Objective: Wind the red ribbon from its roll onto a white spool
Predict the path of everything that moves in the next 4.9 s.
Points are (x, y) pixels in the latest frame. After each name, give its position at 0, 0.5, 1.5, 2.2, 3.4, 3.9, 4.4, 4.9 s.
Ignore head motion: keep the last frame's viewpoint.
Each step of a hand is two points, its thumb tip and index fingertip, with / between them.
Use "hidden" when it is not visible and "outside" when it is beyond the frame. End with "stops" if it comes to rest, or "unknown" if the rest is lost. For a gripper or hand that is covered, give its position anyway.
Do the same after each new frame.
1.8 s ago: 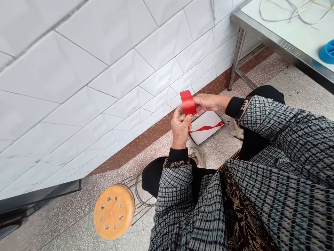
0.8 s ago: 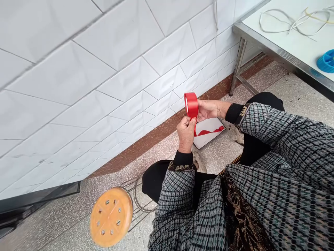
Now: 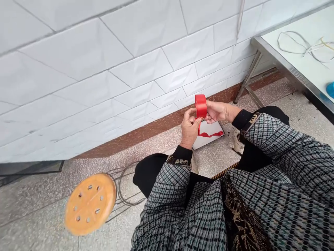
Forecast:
left hand: (202, 117)/(197, 111) (204, 115)/(197, 109) (206, 119)/(200, 109) (202, 112)/(197, 111) (204, 117)/(200, 108) (209, 118)/(202, 109) (204, 113)/(200, 110) (202, 110)/(200, 115)

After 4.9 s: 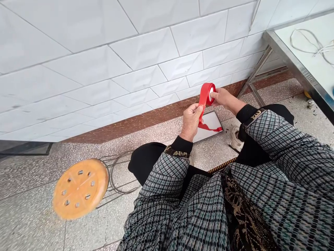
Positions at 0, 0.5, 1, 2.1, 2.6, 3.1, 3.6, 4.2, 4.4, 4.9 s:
left hand: (205, 102)/(203, 108) (209, 106)/(203, 114) (208, 110)/(204, 101) (207, 101)/(206, 110) (206, 108)/(202, 102) (210, 109)/(205, 100) (211, 108)/(208, 111) (208, 108)/(204, 112) (210, 107)/(205, 112) (207, 109)/(201, 110)
right hand: (209, 96)/(207, 96) (198, 93)/(201, 101) (198, 96)/(198, 102) (204, 93)/(205, 97) (199, 94)/(199, 100) (201, 98)/(201, 103) (206, 94)/(206, 97) (204, 93)/(206, 96) (204, 93)/(204, 97) (200, 94)/(201, 98)

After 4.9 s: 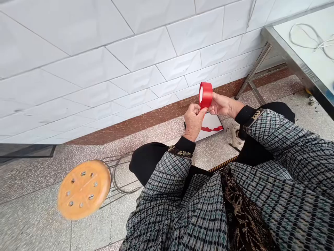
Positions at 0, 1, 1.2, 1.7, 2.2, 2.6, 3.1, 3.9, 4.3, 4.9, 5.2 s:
left hand: (206, 108)/(200, 110) (206, 105)/(200, 102) (205, 102)/(200, 108) (206, 103)/(203, 108) (204, 109)/(201, 101) (207, 111)/(204, 100) (208, 112)/(203, 102) (209, 105)/(207, 112) (207, 107)/(203, 112) (210, 109)/(204, 100) (208, 108)/(203, 100)
right hand: (198, 93)/(200, 97) (200, 100)/(203, 97) (204, 91)/(206, 95) (198, 86)/(200, 95) (198, 91)/(197, 99) (198, 93)/(197, 102) (198, 104)/(199, 99) (201, 90)/(203, 96) (202, 94)/(200, 99) (198, 99)/(199, 103) (198, 102)/(199, 97)

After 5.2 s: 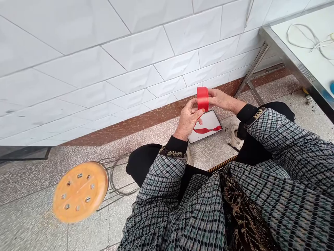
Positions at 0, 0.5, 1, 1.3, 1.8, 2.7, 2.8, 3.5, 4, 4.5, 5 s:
red ribbon roll on white spool: (202, 98) (206, 90) (205, 94) (205, 97) (202, 97) (205, 94) (206, 92) (202, 86) (198, 86) stops
left hand: (206, 109)/(201, 100) (205, 104)/(205, 110) (205, 108)/(199, 103) (207, 111)/(202, 101) (206, 107)/(199, 101) (208, 105)/(207, 110) (209, 105)/(208, 112) (202, 99)/(196, 94) (200, 99)/(197, 90) (198, 92)/(194, 90) (198, 93)/(196, 102)
right hand: (197, 102)/(198, 97) (201, 92)/(203, 94) (198, 93)/(196, 99) (196, 97)/(197, 104) (196, 100)/(198, 94) (200, 94)/(202, 96) (199, 90)/(201, 95) (197, 87)/(197, 90) (192, 89)/(192, 92) (197, 90)/(198, 87) (199, 88)/(198, 90)

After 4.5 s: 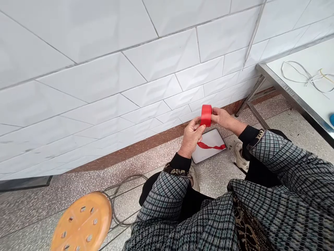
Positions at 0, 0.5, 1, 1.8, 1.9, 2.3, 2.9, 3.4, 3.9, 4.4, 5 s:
left hand: (208, 125)/(203, 120) (208, 125)/(205, 132) (209, 126)/(204, 128) (211, 131)/(206, 121) (211, 131)/(206, 120) (207, 125)/(203, 123) (209, 127)/(207, 131) (211, 131)/(207, 119) (213, 131)/(207, 121) (208, 125)/(205, 124) (214, 127)/(211, 133)
right hand: (204, 118)/(206, 115) (206, 115)/(206, 118) (203, 114)/(200, 120) (203, 119)/(203, 123) (203, 120)/(203, 121) (209, 113)/(210, 114) (208, 113)/(205, 118) (205, 116)/(202, 122) (203, 121)/(202, 123) (211, 115)/(209, 112) (205, 116)/(205, 121)

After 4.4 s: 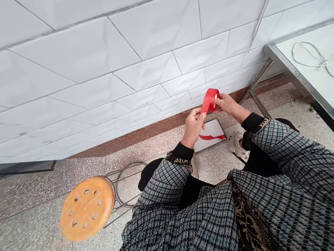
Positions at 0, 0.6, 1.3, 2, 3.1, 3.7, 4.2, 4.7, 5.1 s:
red ribbon roll on white spool: (211, 100) (210, 103) (210, 106) (211, 100) (210, 105) (209, 107) (210, 105) stops
left hand: (208, 112)/(204, 111) (214, 114)/(210, 121) (213, 118)/(207, 109) (210, 110)/(208, 117) (210, 117)/(207, 106) (212, 117)/(207, 110) (211, 113)/(209, 118) (214, 114)/(212, 118) (216, 114)/(213, 123)
right hand: (211, 102)/(209, 100) (204, 103)/(204, 108) (202, 106)/(202, 113) (211, 102)/(209, 104) (205, 105)/(204, 109) (207, 110)/(206, 106) (209, 107)/(209, 107) (209, 105)/(209, 107) (207, 104)/(206, 107)

